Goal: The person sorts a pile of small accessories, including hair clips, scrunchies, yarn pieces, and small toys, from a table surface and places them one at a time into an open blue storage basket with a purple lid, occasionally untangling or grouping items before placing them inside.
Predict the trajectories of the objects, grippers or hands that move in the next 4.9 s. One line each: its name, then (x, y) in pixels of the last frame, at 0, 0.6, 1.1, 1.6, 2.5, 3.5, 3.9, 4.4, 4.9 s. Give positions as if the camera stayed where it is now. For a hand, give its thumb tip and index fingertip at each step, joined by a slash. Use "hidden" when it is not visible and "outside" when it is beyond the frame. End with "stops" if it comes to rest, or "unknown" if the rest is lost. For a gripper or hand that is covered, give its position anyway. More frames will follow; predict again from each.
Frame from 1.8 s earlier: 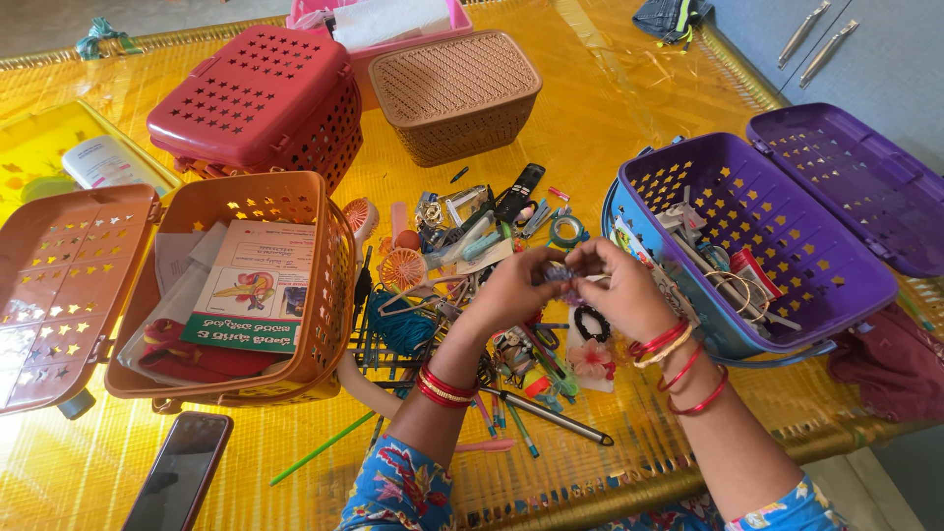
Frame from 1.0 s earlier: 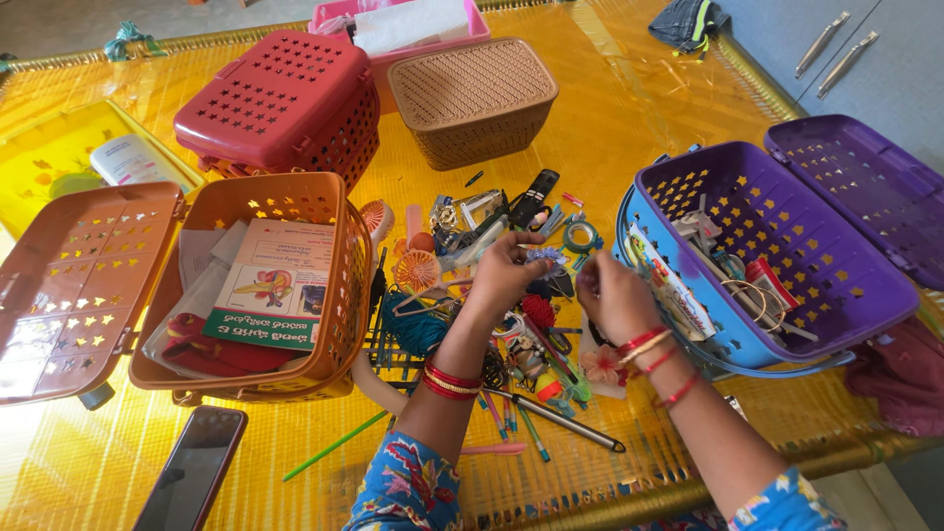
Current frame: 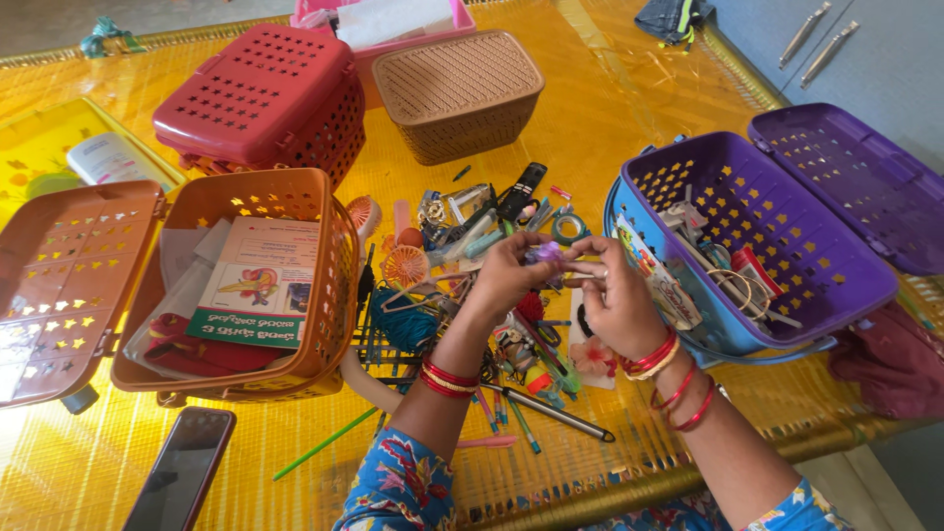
purple frilly scrunchie: (547, 255) (547, 263) (557, 268) (555, 256) (582, 259) (733, 228) stops
orange frilly scrunchie: (594, 355) (594, 355) (590, 313) (569, 261) (578, 271) (726, 246) (720, 240) (725, 243) (724, 250)
left hand: (555, 260)/(551, 238) (544, 262)/(543, 233) (558, 265)/(551, 240) (568, 269)/(567, 243) (569, 269)/(574, 245) (553, 258)/(559, 246) stops
right hand: (589, 281)/(579, 248) (616, 337)/(616, 323) (600, 300)/(603, 283) (579, 256)/(583, 241) (584, 280)/(571, 249) (738, 242)/(723, 214) (730, 239)/(712, 212) (732, 245)/(717, 215) (730, 249)/(712, 220)

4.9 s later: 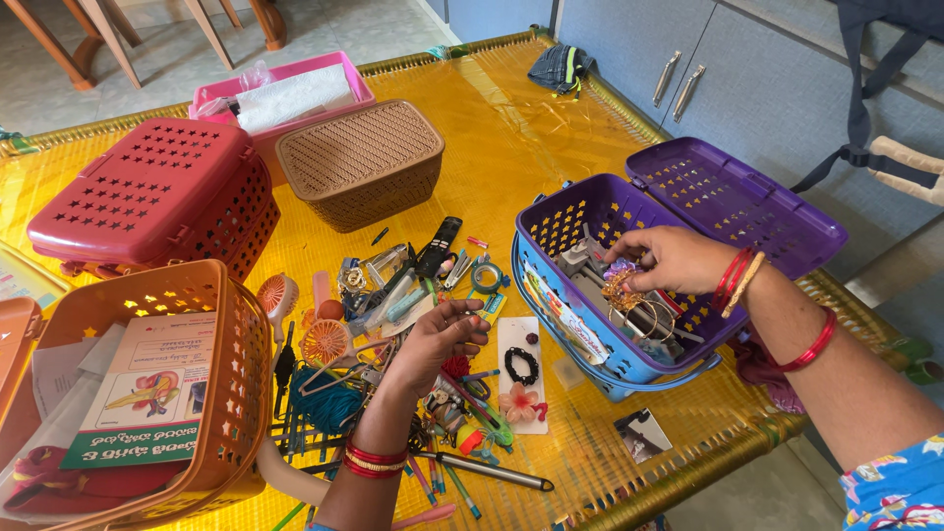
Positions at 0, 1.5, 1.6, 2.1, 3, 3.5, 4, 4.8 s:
purple frilly scrunchie: (621, 267) (578, 269) hidden hidden hidden hidden hidden hidden
orange frilly scrunchie: (621, 289) (591, 285) (588, 292) hidden hidden hidden hidden hidden
small green hair clip: (431, 289) (452, 276) (452, 276) hidden hidden hidden (411, 310) hidden
left hand: (471, 318)/(479, 306) (462, 321)/(464, 308) (461, 321)/(464, 309) (459, 321)/(461, 304) (443, 330)/(442, 303) (433, 336)/(422, 309) (417, 335)/(401, 303) (421, 340)/(405, 310)
right hand: (626, 287)/(608, 261) (595, 273)/(574, 264) (592, 280)/(572, 274) (582, 309)/(566, 301) (585, 276)/(580, 270) (498, 313)/(502, 302) (471, 372)/(475, 362) (486, 410)/(483, 402)

